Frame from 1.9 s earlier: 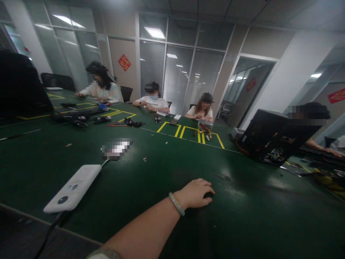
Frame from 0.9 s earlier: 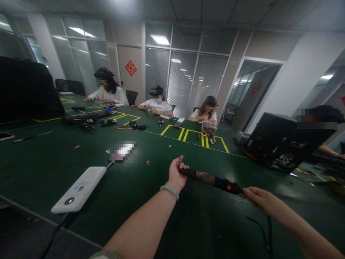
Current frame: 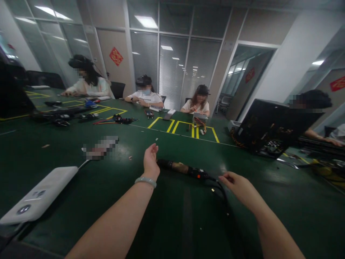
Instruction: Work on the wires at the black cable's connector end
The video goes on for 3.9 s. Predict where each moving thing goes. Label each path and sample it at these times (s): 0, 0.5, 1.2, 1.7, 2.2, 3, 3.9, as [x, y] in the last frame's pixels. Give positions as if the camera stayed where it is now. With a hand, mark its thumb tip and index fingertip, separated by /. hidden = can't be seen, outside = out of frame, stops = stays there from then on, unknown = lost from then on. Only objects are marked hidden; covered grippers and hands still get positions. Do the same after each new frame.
black cable with thick cylindrical connector: [184, 170] [188, 171] [185, 172] [184, 175] [182, 169] [179, 170] [177, 170]
left hand: [153, 147]/[156, 145] [186, 166]/[187, 159] [190, 178]/[189, 166] [190, 180]/[194, 170] [182, 174]/[188, 166] [190, 181]/[191, 168] [200, 181]/[200, 176]
right hand: [220, 178]/[221, 183] [212, 182]/[213, 189] [214, 176]/[214, 181] [214, 175]/[214, 180] [211, 175]/[211, 179] [204, 179]/[205, 182] [203, 184]/[203, 189]

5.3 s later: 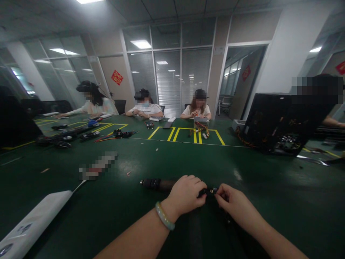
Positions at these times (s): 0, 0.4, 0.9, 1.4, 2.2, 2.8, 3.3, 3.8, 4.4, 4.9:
left hand: [207, 196]/[206, 190] [210, 195]/[209, 193] [206, 198]/[207, 195] stops

